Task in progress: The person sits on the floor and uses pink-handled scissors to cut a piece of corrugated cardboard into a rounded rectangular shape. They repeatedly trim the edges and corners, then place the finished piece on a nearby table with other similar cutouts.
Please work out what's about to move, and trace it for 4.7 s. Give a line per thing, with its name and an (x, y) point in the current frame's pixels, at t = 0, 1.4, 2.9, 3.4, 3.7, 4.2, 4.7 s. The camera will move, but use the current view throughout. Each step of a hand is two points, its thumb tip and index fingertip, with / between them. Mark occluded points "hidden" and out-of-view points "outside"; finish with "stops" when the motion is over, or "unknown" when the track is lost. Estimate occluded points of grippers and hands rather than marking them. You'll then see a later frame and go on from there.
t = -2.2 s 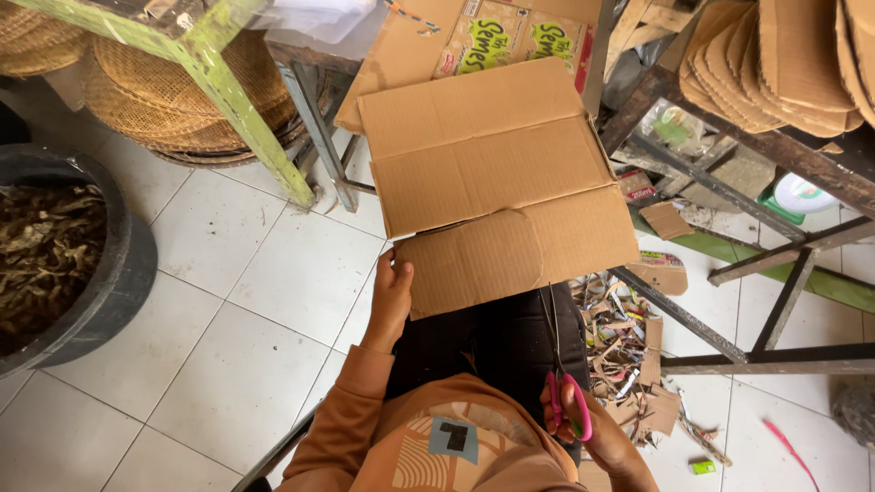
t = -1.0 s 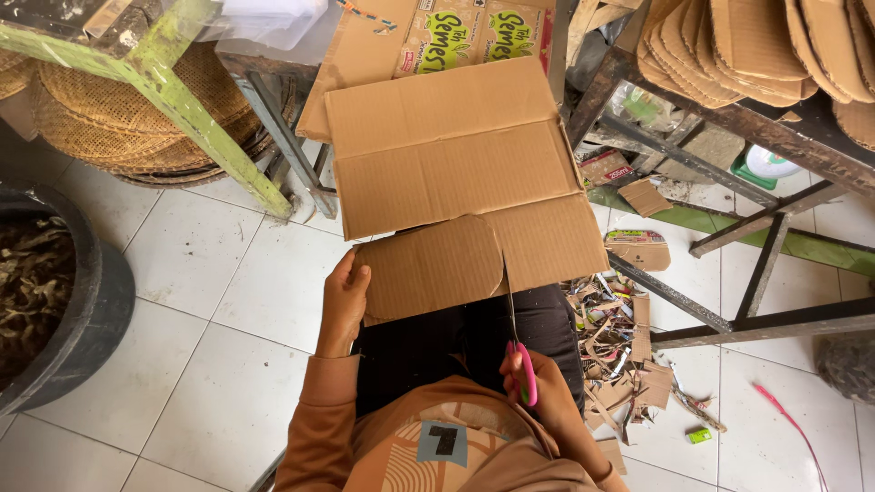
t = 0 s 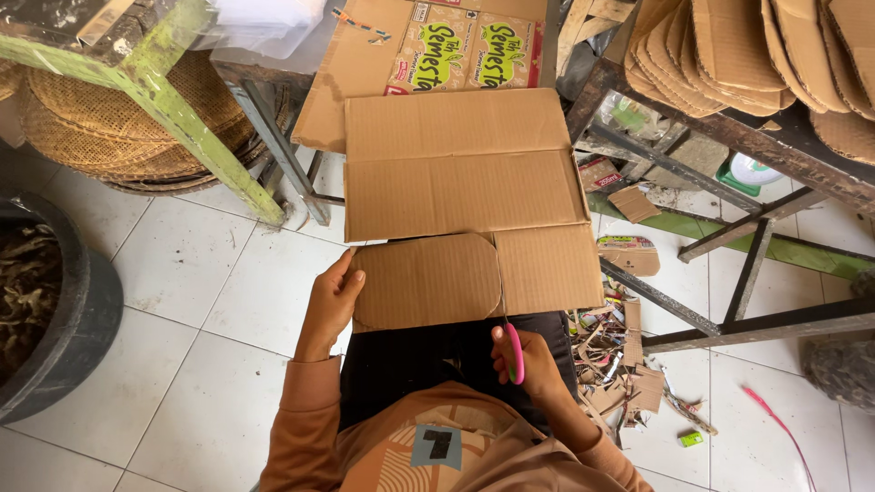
pink-handled scissors: (507, 325) (495, 316) (525, 299) (598, 308) (545, 213) (532, 218) (569, 266)
large creased cardboard sheet: (465, 189) (455, 197) (427, 227) (398, 223) (405, 237) (389, 257) (290, 353)
rounded cardboard template: (427, 280) (410, 283) (427, 317) (401, 329) (413, 338) (26, 165) (447, 252)
small rectangular cardboard cutout: hidden hidden hidden hidden hidden outside (455, 170)
left hand: (363, 273)/(352, 249) (351, 259)/(347, 239) (364, 250)/(362, 241) (331, 217)/(330, 216) (305, 200)/(301, 203) outside (366, 248)/(369, 229)
right hand: (499, 329)/(494, 355) (521, 319)/(476, 353) (540, 304)/(541, 329) (617, 345)/(599, 351) (518, 205)/(541, 209) (508, 213)/(532, 222) (519, 284)/(532, 273)

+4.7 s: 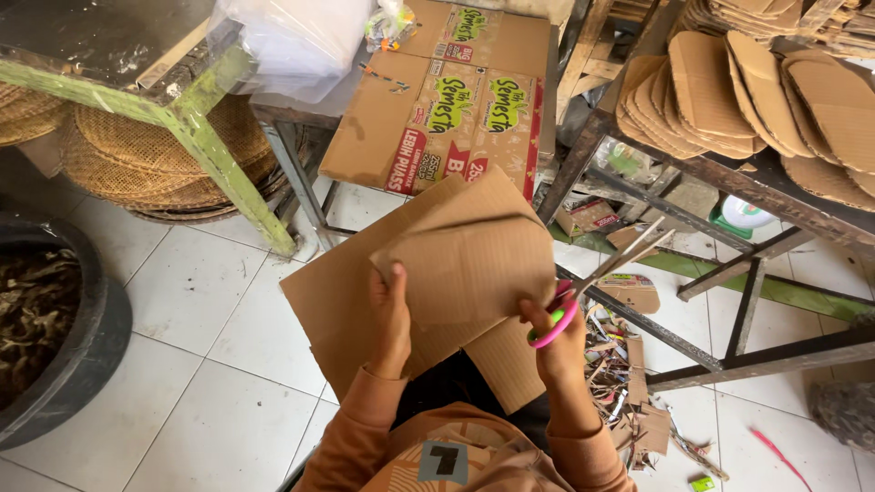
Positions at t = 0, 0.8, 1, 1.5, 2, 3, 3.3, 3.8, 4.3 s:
pink-handled scissors: (577, 290) (553, 298) (583, 284) (556, 340) (575, 342) (641, 345) (689, 343) (610, 336) (601, 352)
rounded cardboard template: (468, 271) (477, 394) stops
small rectangular cardboard cutout: (476, 201) (499, 323) (503, 291) (497, 305) (524, 306) (524, 304) (577, 276) (497, 262) (513, 268)
left hand: (396, 265)/(398, 250) (468, 280)/(459, 248) (432, 252)/(402, 221) (448, 276)/(443, 256) (480, 273)/(480, 250) (537, 263)/(559, 250) (524, 296)/(459, 266) (523, 311)/(525, 307) (530, 324)/(536, 329)
right hand: (531, 305)/(543, 295) (533, 330)/(543, 317) (538, 317)/(545, 308) (533, 359)/(544, 339) (555, 364)/(553, 370) (598, 360)/(594, 351) (629, 330)/(644, 330) (602, 366)/(569, 333) (588, 389)/(569, 357)

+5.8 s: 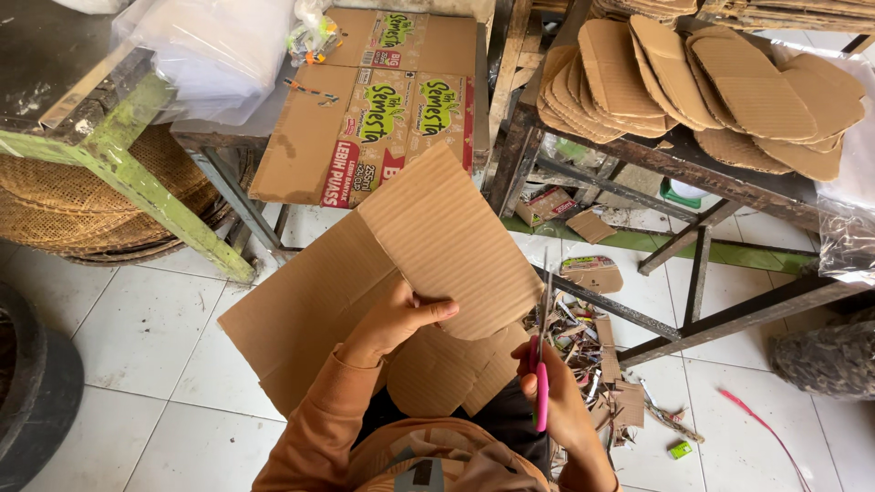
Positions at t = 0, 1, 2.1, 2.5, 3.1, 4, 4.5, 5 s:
pink-handled scissors: (541, 348) (554, 343) (525, 344) (530, 344) (577, 319) (502, 339) (496, 344) (514, 336)
small rectangular cardboard cutout: (448, 243) (477, 261) (462, 305) (464, 299) (463, 323) (421, 272) (415, 271) (429, 277)
left hand: (454, 306)/(448, 274) (459, 311)/(456, 269) (417, 275)/(417, 278) (428, 267)/(424, 263) (459, 279)/(452, 275) (457, 305)/(460, 307) (453, 304)/(456, 310) (460, 313)/(464, 312)
right hand: (530, 379)/(517, 356) (540, 359)/(527, 370) (508, 368)/(507, 366) (516, 370)/(507, 361) (529, 341)/(535, 337) (481, 376)/(480, 350) (470, 376)/(478, 353) (495, 354)/(489, 356)

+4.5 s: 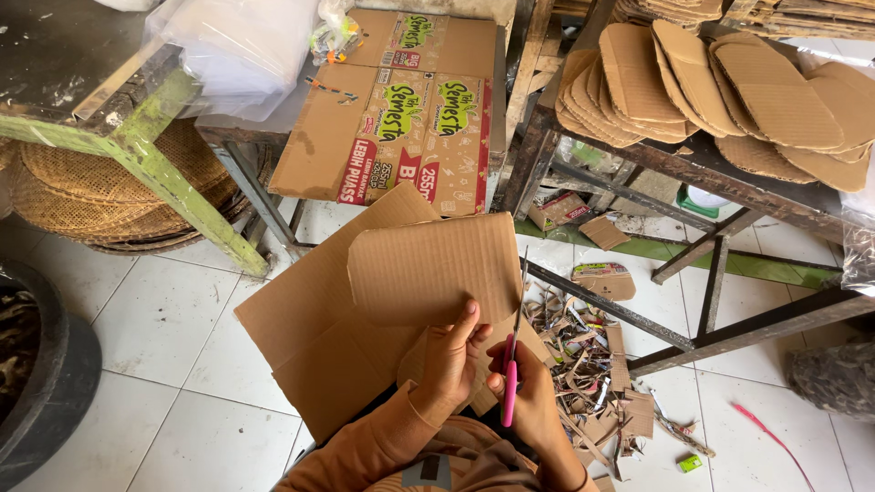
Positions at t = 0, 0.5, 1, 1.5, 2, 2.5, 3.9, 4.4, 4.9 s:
pink-handled scissors: (513, 348) (531, 342) (545, 349) (543, 348) (545, 354) (546, 356) (523, 372) (500, 349) (513, 344)
rounded cardboard template: (413, 364) (413, 364) (413, 364) (413, 364) (413, 364) (413, 364) (408, 247) (431, 267) (431, 269)
small rectangular cardboard cutout: (435, 271) (448, 278) (453, 260) (464, 264) (475, 251) (497, 245) (492, 254) (524, 257) (535, 269)
left hand: (472, 306)/(474, 312) (478, 316)/(482, 315) (467, 307)/(466, 324) (477, 314)/(466, 333) (464, 306)/(466, 281) (475, 296)/(474, 235) (425, 273)/(432, 266) (458, 298)/(463, 291) (462, 303)/(458, 303)
right hand: (486, 379)/(493, 357) (511, 358)/(504, 361) (524, 375)/(520, 352) (528, 374)/(519, 367) (537, 380)/(523, 369) (530, 371)/(522, 379) (505, 393)/(498, 361) (487, 367)/(479, 334) (503, 372)/(489, 349)

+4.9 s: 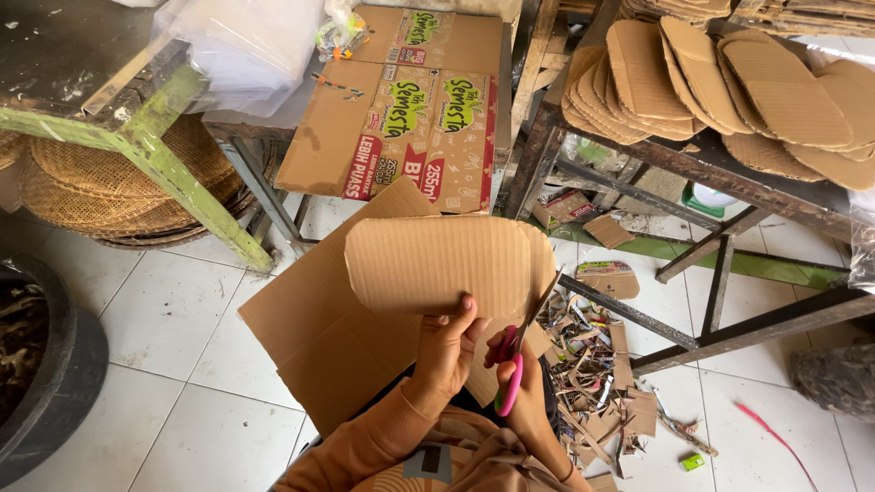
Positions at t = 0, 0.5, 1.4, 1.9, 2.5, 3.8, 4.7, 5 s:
pink-handled scissors: (518, 342) (528, 346) (594, 341) (642, 357) (665, 379) (717, 377) (625, 353) (559, 327)
large creased cardboard sheet: (353, 335) (353, 335) (353, 335) (353, 335) (353, 335) (353, 335) (356, 259) (361, 194)
rounded cardboard template: (437, 265) (446, 255) (536, 251) (728, 129) (806, 70) (695, 304) (556, 328) (493, 318)
small rectangular cardboard cutout: (541, 267) (551, 272) (638, 122) (690, 31) (783, 99) (760, 96) stops
left hand: (468, 300)/(464, 300) (473, 300)/(470, 302) (527, 295)/(525, 291) (686, 170)/(674, 131) (778, 88)/(734, 55) (638, 358)/(675, 359) (230, 302)/(234, 297) (343, 307)/(333, 295)
right hand: (508, 369)/(494, 346) (516, 367)/(502, 352) (578, 350)/(561, 350) (625, 359)/(603, 367) (649, 378)/(623, 386) (696, 383)/(674, 371) (582, 377)/(588, 371) (525, 351)/(530, 339)

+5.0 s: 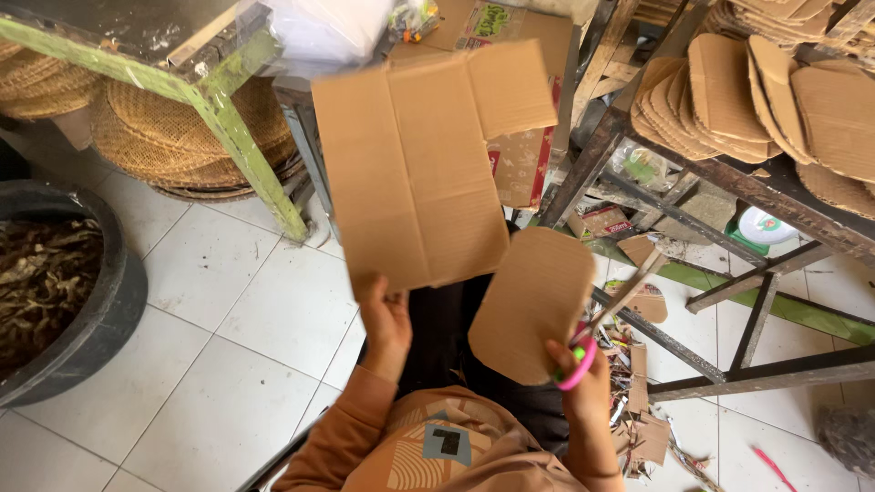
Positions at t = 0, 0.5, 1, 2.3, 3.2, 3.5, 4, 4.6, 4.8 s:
pink-handled scissors: (592, 328) (555, 246) (530, 241) (536, 338) (510, 323) (505, 321) (504, 307) (498, 296) (500, 287)
large creased cardboard sheet: (417, 167) (454, 181) (439, 186) (459, 188) (462, 203) stops
rounded cardboard template: (533, 306) (513, 236) (489, 238) (413, 250) (419, 258) stops
left hand: (379, 277)/(370, 265) (454, 294)/(451, 280) (470, 284)/(435, 268) (375, 242)/(358, 222) (380, 244)/(366, 225) stops
right hand: (554, 346)/(560, 336) (533, 259)/(553, 270) (517, 259)/(540, 252) (549, 349)/(532, 373) (509, 330)/(500, 350) (503, 330)/(495, 350) (496, 312)/(496, 343) (491, 295)/(490, 333) (499, 287)/(491, 323)

